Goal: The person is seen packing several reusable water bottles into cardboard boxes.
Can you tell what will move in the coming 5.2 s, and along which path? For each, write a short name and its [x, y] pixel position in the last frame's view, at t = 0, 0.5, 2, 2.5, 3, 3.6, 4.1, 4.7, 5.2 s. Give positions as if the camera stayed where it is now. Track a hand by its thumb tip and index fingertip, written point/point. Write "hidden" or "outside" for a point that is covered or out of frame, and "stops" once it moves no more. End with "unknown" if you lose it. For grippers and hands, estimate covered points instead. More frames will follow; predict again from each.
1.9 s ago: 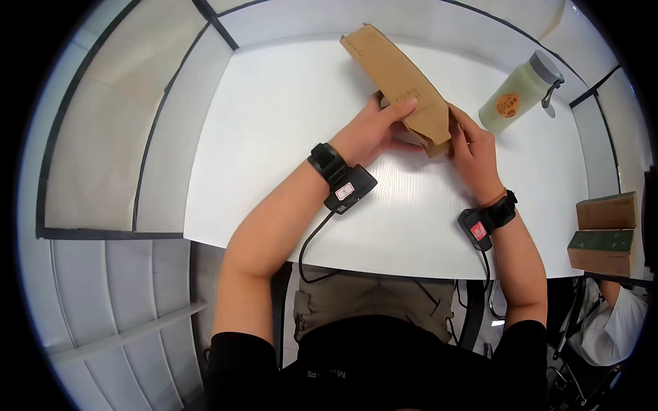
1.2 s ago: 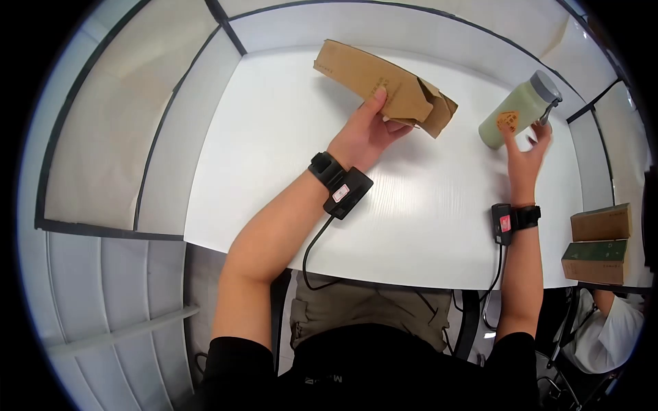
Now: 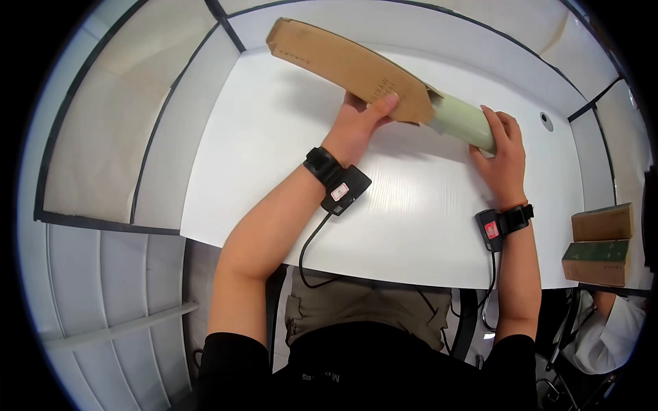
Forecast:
brown and green cardboard box: [352, 68] [359, 73] [416, 101] [420, 93] [420, 96] [421, 94] [420, 95] [415, 89] [416, 89]
pale green water bottle with grey lid: [454, 117] [453, 128] hidden hidden hidden hidden hidden hidden [429, 130]
left hand: [392, 93]/[382, 79] [403, 101]/[389, 85] [435, 130]/[408, 116] [423, 151]/[406, 92] [432, 139]/[397, 99] [424, 144]/[399, 100] [421, 168]/[412, 97] [420, 146]/[421, 96] [417, 137]/[428, 100]
right hand: [478, 144]/[484, 109] [453, 152]/[469, 115] [449, 153]/[448, 107] [456, 150]/[446, 109] [457, 148]/[450, 111] [446, 149]/[446, 112] [447, 148]/[448, 113] [449, 139]/[447, 115] [459, 131]/[447, 122]

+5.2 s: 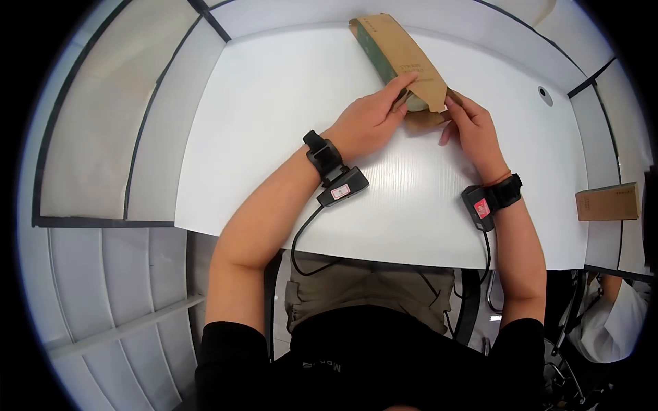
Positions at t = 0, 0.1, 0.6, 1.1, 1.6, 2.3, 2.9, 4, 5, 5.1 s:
brown and green cardboard box: [400, 63] [399, 63] [396, 61] [390, 55] [387, 55] [396, 61] [398, 60] [411, 68] stops
left hand: [404, 111]/[413, 73] [406, 122]/[414, 77] [418, 117]/[416, 76] [421, 115]/[408, 67] [414, 117]/[413, 66] [410, 93]/[417, 66] [415, 93]/[411, 61] [414, 107]/[417, 73] [415, 93]/[411, 60] [414, 83]/[405, 57]
right hand: [449, 103]/[436, 95] [451, 103]/[437, 95] [443, 115]/[435, 91] [434, 106]/[434, 81] [427, 100]/[431, 79] [434, 97]/[419, 60] [436, 89]/[422, 58] [424, 109]/[418, 78] [431, 92]/[420, 70] [433, 87]/[422, 68]

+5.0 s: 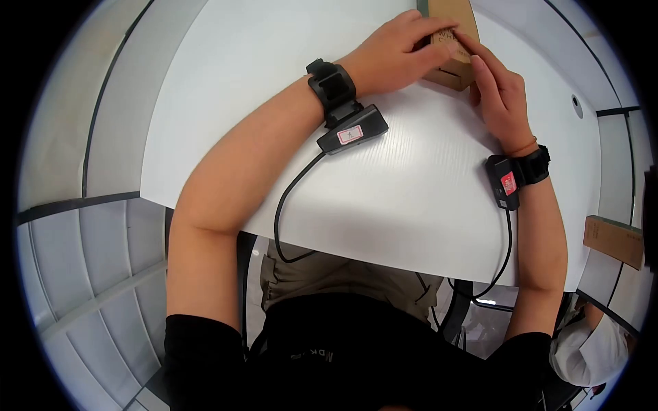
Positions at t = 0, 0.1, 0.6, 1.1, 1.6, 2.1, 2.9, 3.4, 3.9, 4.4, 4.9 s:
brown and green cardboard box: [450, 29] [449, 31] [451, 31] [490, 17] [494, 17] outside [537, 26] [530, 27] [524, 28] stops
pale green water bottle with grey lid: hidden hidden hidden outside [520, 1] outside hidden hidden hidden hidden hidden
left hand: [451, 59]/[448, 21] [452, 48]/[441, 16] [455, 59]/[424, 10] [456, 91]/outside [456, 92]/[433, 3] unknown
right hand: [470, 64]/[459, 35] [474, 59]/[462, 33] [474, 54]/[462, 44] [456, 85]/[481, 27] [467, 73]/[482, 28] unknown

